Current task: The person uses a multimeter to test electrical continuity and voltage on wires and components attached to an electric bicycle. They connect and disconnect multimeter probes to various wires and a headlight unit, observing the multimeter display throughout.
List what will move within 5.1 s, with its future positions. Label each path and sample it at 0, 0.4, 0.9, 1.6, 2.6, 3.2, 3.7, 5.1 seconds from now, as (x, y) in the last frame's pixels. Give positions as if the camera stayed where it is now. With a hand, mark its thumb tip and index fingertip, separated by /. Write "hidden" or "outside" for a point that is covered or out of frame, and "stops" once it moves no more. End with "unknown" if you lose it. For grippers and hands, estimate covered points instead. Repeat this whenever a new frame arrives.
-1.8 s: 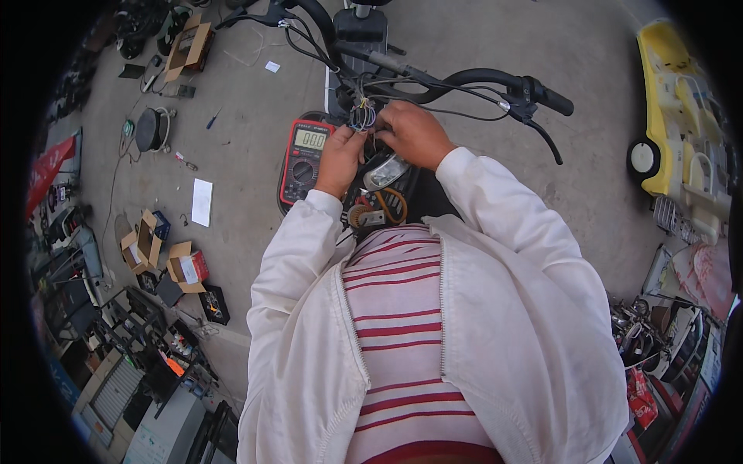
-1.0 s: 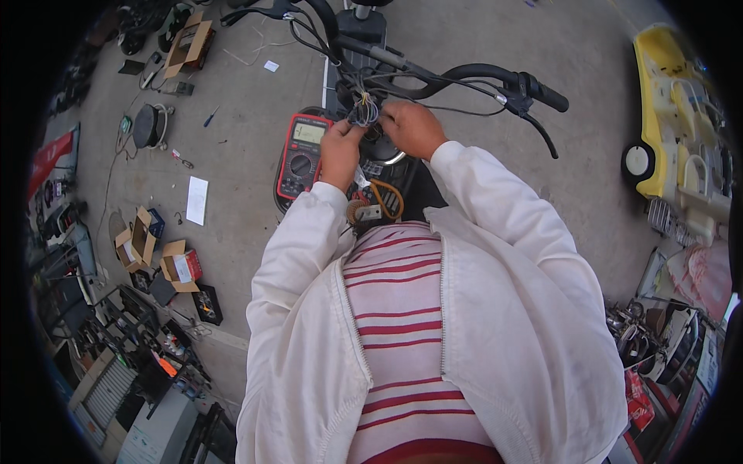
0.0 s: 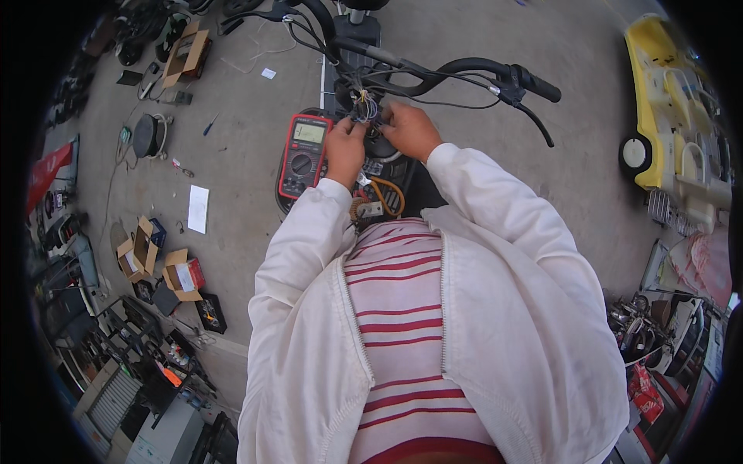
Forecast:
short black wire: hidden hidden hidden (352, 263) (345, 253) (335, 274) (363, 275) (350, 278)
left hand: (363, 123)/(367, 123) (361, 123)/(365, 123) (327, 151)/(333, 148) (318, 257)/(320, 251) (316, 278)/(323, 274) (313, 269)/(320, 261) (350, 269)/(356, 264) (321, 225)/(316, 218)
right hand: (384, 128)/(387, 117) (384, 127)/(390, 112) (395, 146)/(401, 134) (425, 212)/(425, 202) (436, 227)/(434, 220) (433, 231)/(431, 225) (440, 233)/(439, 227) (380, 218)/(380, 214)

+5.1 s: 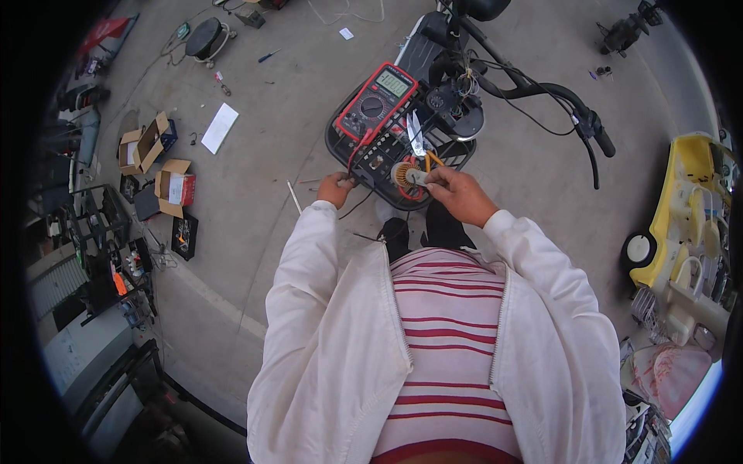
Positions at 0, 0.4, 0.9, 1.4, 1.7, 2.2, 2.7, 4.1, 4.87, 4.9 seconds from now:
grey multimeter probe with red tip and red lead: hidden hidden hidden hidden hidden (513, 134) (427, 212) (426, 186) stops
grey multimeter probe with black tip and black lead: hidden hidden hidden hidden hidden (502, 122) (419, 207) (415, 184) stops
left hand: (349, 182)/(345, 175) (318, 176)/(318, 174) (250, 200)/(247, 197) (155, 236)/(147, 215) (162, 377)/(182, 357) (233, 195)/(226, 216) (333, 134)/(320, 136) (376, 107)/(369, 103) (369, 113)/(371, 101) (369, 113)/(371, 102)
right hand: (430, 186)/(429, 184) (382, 181)/(371, 167) (365, 165)/(363, 161) (357, 186)/(360, 175) (304, 192)/(264, 210) (507, 126)/(482, 135) (406, 196)/(377, 229) (398, 177)/(376, 199) stops

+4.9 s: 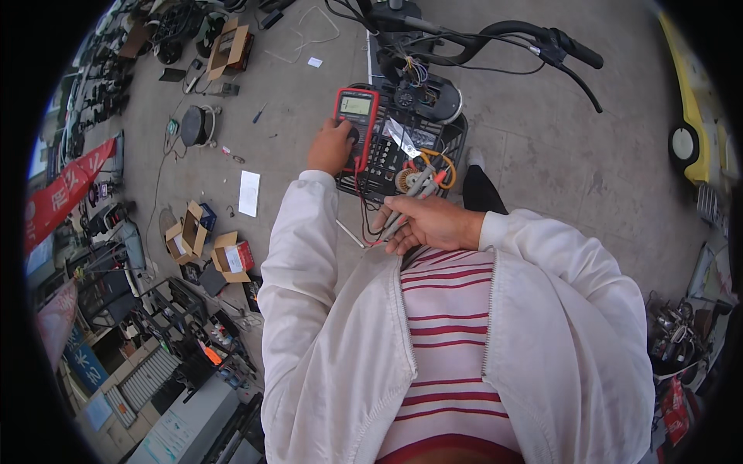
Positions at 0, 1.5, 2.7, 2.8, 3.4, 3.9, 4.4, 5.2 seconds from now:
grey multimeter probe with red tip and red lead: (420, 197) (420, 191) (385, 204) (376, 200) (382, 182) (383, 181) (381, 186) (375, 185)
grey multimeter probe with black tip and black lead: (409, 198) (261, 249) (348, 257) (351, 257) (336, 240) (343, 226) (345, 228) (338, 217)
left hand: (350, 140)/(347, 129) (265, 234)/(271, 223) (350, 245)/(344, 225) (354, 241)/(348, 220) (349, 230)/(344, 215) (340, 223)/(346, 208) (348, 223)/(350, 207) (333, 206)/(336, 194)
right hand: (391, 198)/(379, 226) (374, 203)/(366, 207) (365, 215)/(363, 214) (357, 217)/(356, 211) (356, 205)/(358, 204) (357, 207)/(358, 202) (356, 213)/(360, 210) (354, 209)/(361, 210)

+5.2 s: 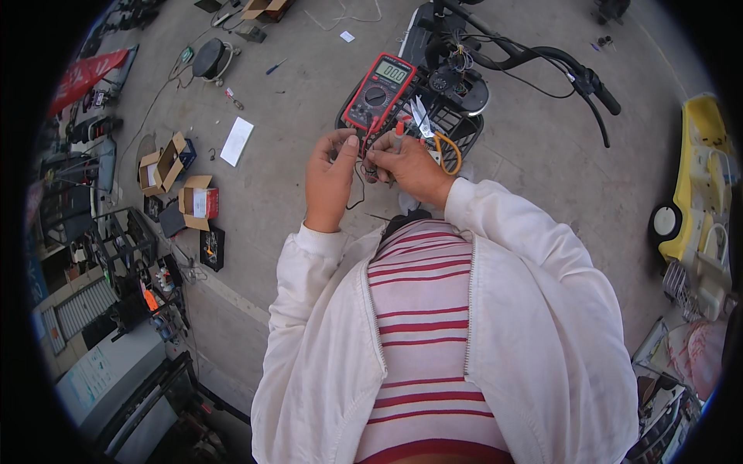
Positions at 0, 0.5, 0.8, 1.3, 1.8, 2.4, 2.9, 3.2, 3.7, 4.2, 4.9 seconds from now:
grey multimeter probe with red tip and red lead: (397, 138) (399, 138) (400, 139) (389, 143) (359, 155) (369, 168) (368, 169) (368, 169) (369, 163) (362, 148) (353, 159)
grey multimeter probe with black tip and black lead: (352, 154) (354, 163) (358, 165) (362, 160) (351, 181) (356, 199) (357, 199) (356, 199) (361, 196) (366, 188) (396, 149)
left hand: (354, 139)/(357, 133) (356, 155)/(363, 154) (362, 161)/(367, 153) (380, 150)/(382, 136) (350, 144)/(354, 139) (373, 151)/(377, 136) (375, 150)/(379, 138) (374, 151)/(378, 139) (372, 147)/(375, 135) (357, 133)/(357, 122) (351, 140)/(352, 127)
right hand: (369, 154)/(373, 158) (372, 155)/(375, 156) (374, 158)/(377, 159) (368, 159)/(371, 154) (386, 134)/(378, 133) (385, 139)/(384, 141) (385, 143)/(385, 143) unknown

